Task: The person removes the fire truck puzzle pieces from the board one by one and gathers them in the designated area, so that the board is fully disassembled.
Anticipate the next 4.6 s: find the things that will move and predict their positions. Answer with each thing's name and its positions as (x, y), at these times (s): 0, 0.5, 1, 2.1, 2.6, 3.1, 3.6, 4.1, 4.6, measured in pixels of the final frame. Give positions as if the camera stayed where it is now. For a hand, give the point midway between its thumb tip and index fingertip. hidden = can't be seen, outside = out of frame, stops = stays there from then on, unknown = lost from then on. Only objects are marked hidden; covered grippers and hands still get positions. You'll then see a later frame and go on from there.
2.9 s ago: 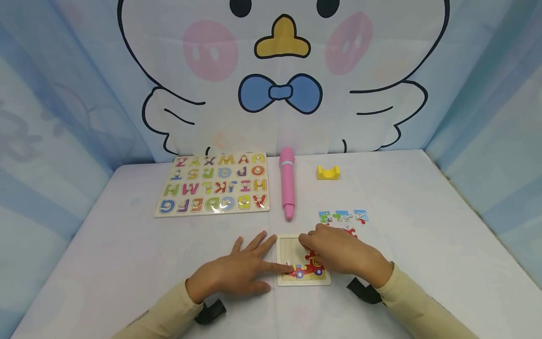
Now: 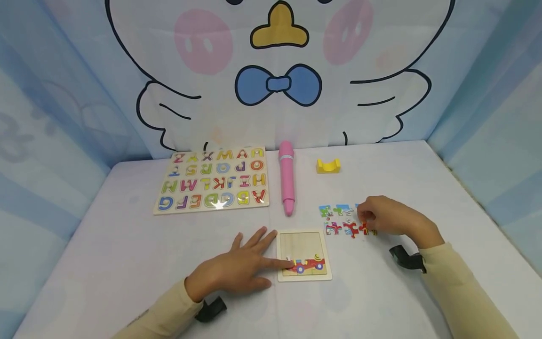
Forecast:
puzzle piece with red truck bumper: (288, 268) (288, 268) (288, 268) (288, 268) (290, 266) (288, 267) (296, 259) (332, 236) (338, 249)
right hand: (364, 224) (363, 224) (358, 208) (294, 267) (294, 265) (290, 264) (295, 257) (333, 236) (337, 244)

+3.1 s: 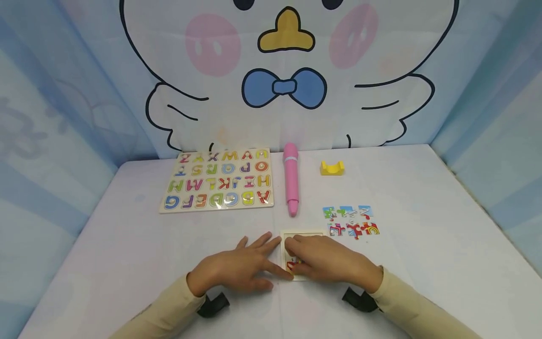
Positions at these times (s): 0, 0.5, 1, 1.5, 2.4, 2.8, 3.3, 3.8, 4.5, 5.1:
puzzle piece with red truck bumper: (292, 266) (300, 258) (336, 236) (342, 249) stops
right hand: (294, 264) (299, 257) (337, 236) (341, 245) (339, 246) (338, 246) (334, 243) (301, 265) (306, 271) (304, 267)

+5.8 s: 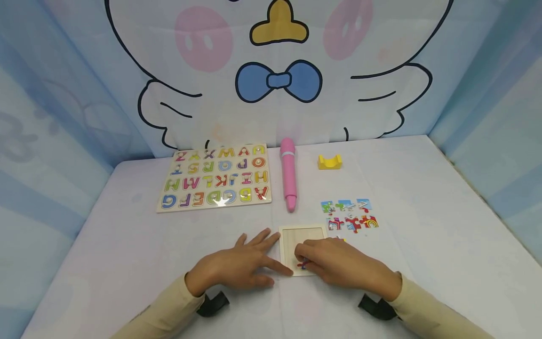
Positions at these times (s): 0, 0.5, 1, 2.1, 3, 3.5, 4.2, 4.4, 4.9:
puzzle piece with truck front wheel: (303, 265) (356, 235) (360, 242) (357, 243) (361, 241) stops
puzzle piece with truck rear wheel: (321, 260) (321, 260) (321, 260) (321, 260) (321, 260) (321, 261) (321, 262) (321, 261) (373, 233)
right hand: (305, 265) (350, 240) (357, 240) (353, 239) (314, 250) (319, 261) (321, 263) (323, 263) (365, 239)

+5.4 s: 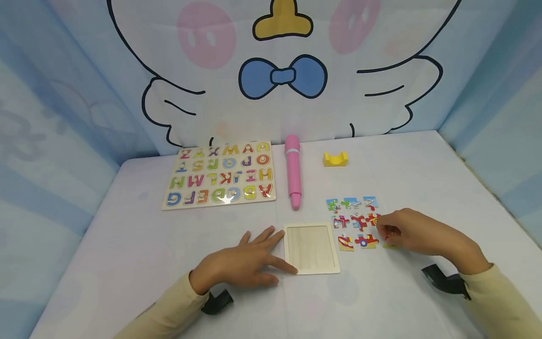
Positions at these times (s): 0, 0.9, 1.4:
right hand: (385, 241) (374, 238) (375, 236)

